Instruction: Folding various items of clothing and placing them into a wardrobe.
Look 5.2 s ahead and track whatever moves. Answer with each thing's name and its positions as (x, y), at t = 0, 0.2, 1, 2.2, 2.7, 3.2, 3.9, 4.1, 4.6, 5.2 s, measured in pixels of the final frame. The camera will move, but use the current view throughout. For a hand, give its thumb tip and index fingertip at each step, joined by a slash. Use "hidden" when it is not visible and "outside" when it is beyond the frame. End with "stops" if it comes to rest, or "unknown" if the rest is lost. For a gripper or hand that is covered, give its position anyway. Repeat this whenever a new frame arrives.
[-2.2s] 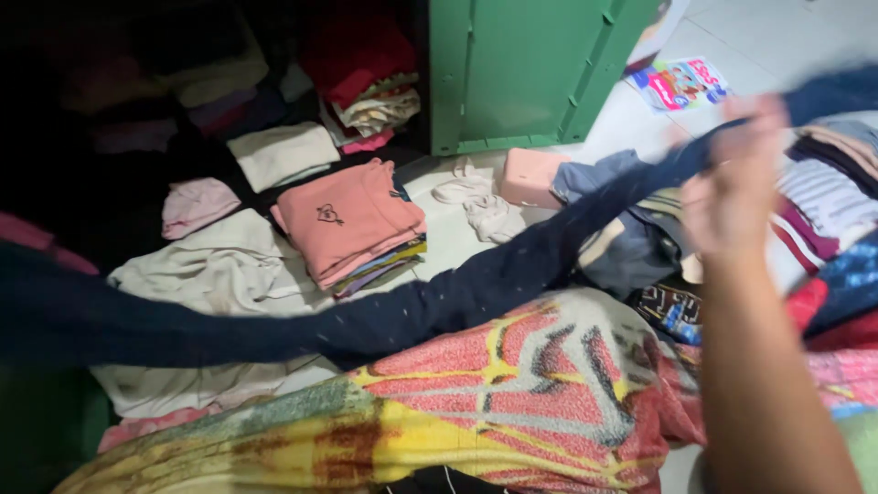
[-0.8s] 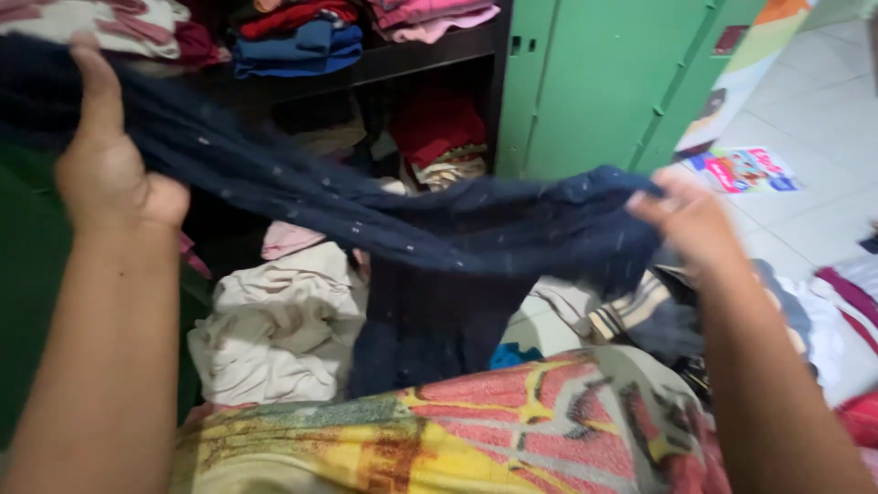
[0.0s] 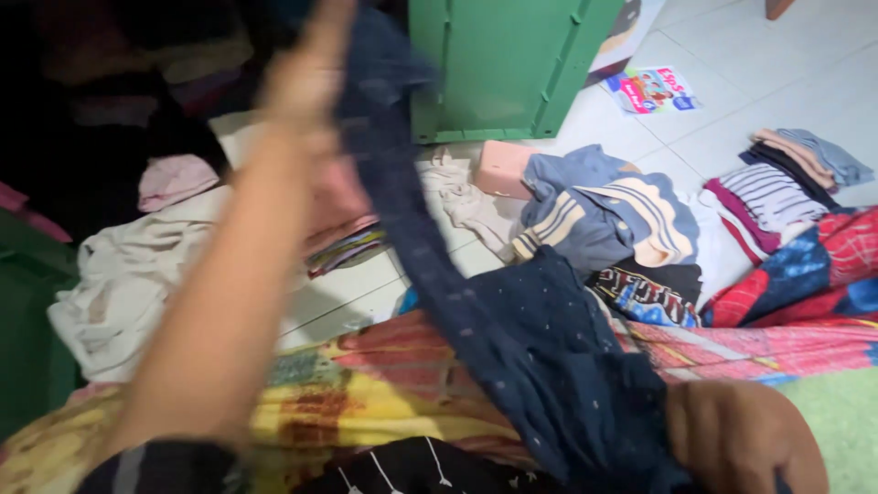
navy patterned garment: (514, 343) (568, 363) (538, 286) (523, 305) (520, 313) (515, 314) (408, 216) (303, 147) (308, 192) (307, 184)
left hand: (348, 22)/(361, 50) (522, 175)/(482, 153) (513, 338)/(464, 257) (422, 275)/(493, 291) (464, 251)/(445, 227) (507, 290)/(493, 260) (271, 163)/(358, 176) (143, 104)/(254, 117) (249, 123)/(192, 98) (353, 207)/(329, 159)
right hand: (818, 451)/(777, 436) (873, 450)/(843, 454) (562, 311)/(562, 239) (534, 250)/(538, 220) (591, 273)/(592, 272) (598, 267)/(569, 288) (462, 176)/(450, 178) (374, 125)/(367, 128) (347, 166)/(343, 166) (354, 174)/(360, 173)

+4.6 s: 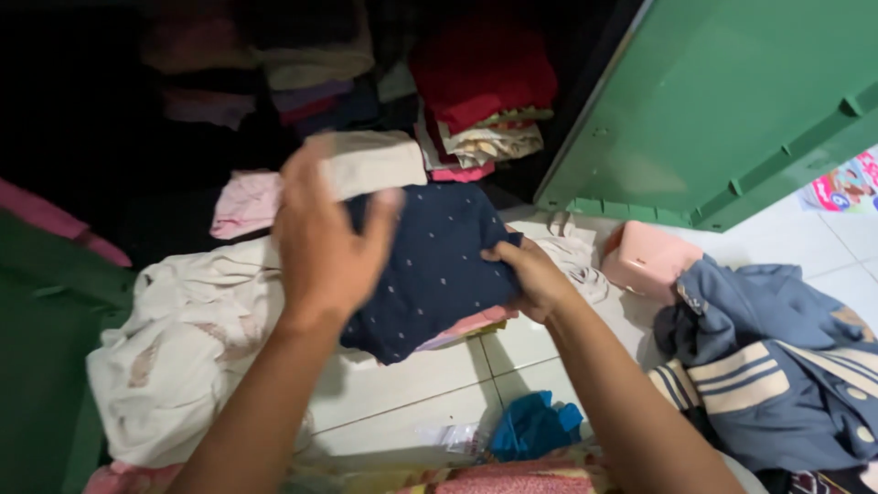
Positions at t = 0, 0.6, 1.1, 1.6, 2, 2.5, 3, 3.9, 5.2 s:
navy patterned garment: (428, 268) (426, 258) (432, 258) (436, 328) stops
blue printed T-shirt: (535, 427) (535, 427) (535, 427) (519, 427) (538, 416) (519, 445) (509, 487) (422, 256) (443, 269)
left hand: (396, 204)/(327, 155) (489, 313)/(467, 240) (396, 255)/(356, 220) (418, 300)/(385, 263) (491, 456)/(480, 388) (455, 353)/(482, 387) (510, 439)/(517, 394) (368, 230)/(328, 204) (392, 264)/(370, 231)
right hand: (488, 253)/(480, 247) (491, 259)/(492, 250) (524, 242)/(519, 232) (534, 433)/(509, 407) (526, 391)/(522, 380) (568, 475)/(576, 463) (547, 407)/(554, 383) (473, 227)/(482, 223) (488, 403)/(493, 400)

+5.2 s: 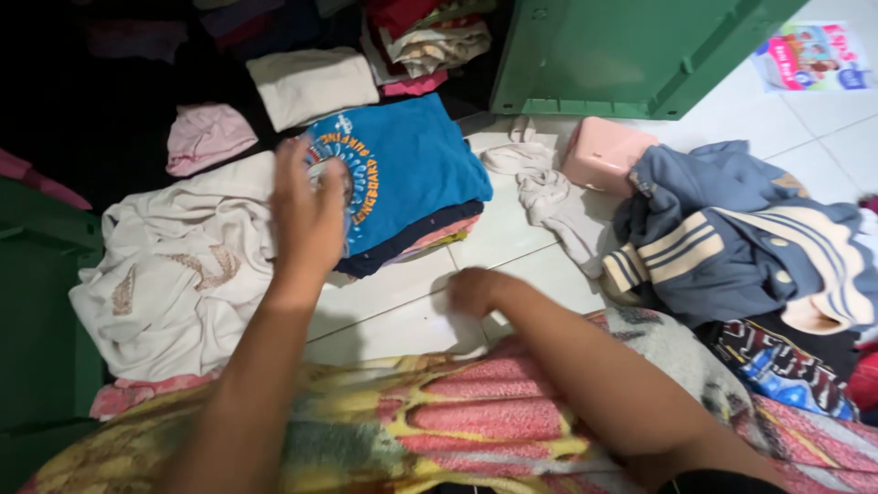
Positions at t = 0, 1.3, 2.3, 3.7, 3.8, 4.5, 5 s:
white tank top: (549, 195) (586, 254) (512, 330) (657, 438) (664, 470) (645, 373) (496, 271)
left hand: (336, 169)/(311, 140) (513, 259)/(519, 265) (495, 332)/(500, 327) outside/(539, 472) outside (613, 409)/(599, 340) (506, 277)/(480, 223)
right hand: (462, 311)/(467, 309) (687, 220)/(696, 209) (527, 295)/(508, 237) outside/(841, 445) outside (697, 372)/(726, 326) (497, 341)/(501, 273)

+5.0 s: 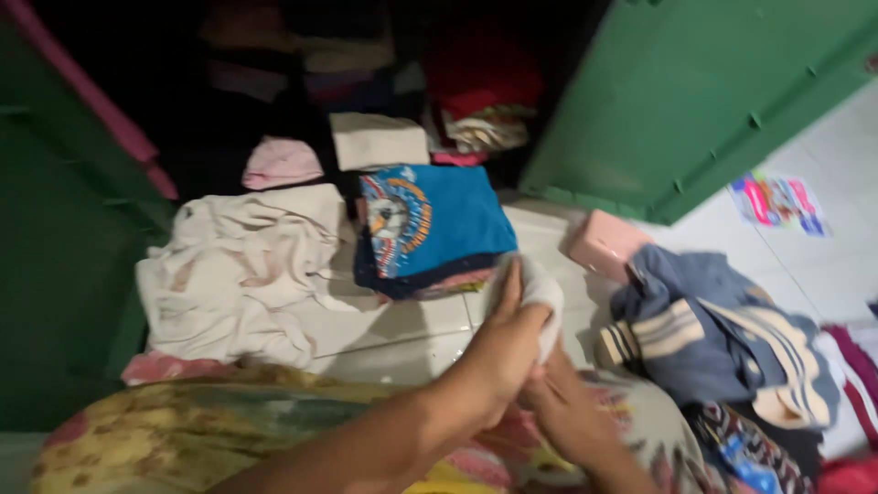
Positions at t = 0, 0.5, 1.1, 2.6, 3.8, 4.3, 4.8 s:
navy patterned garment: (428, 279) (428, 279) (428, 279) (419, 243) (408, 303) (394, 295) (407, 230)
blue printed T-shirt: (434, 220) (434, 220) (434, 220) (453, 200) (438, 215) (470, 231) (458, 188)
white tank top: (535, 299) (445, 102) (340, 130) (367, 121) stops
stack of folded clothes with salmon-pink shirt: (450, 285) (450, 285) (450, 285) (416, 278) (472, 300) (433, 321) (397, 254)
left hand: (546, 301)/(525, 265) (264, 161)/(290, 156) (297, 188)/(319, 192) (352, 201)/(403, 217) (329, 96)/(402, 109) (273, 95)/(368, 105) (300, 179)/(388, 175)
right hand: (527, 357)/(537, 304) (443, 105)/(435, 104) (346, 139)/(350, 124) (409, 287)/(397, 208) (527, 208)/(558, 166) (568, 200)/(504, 206) (489, 224)/(473, 213)

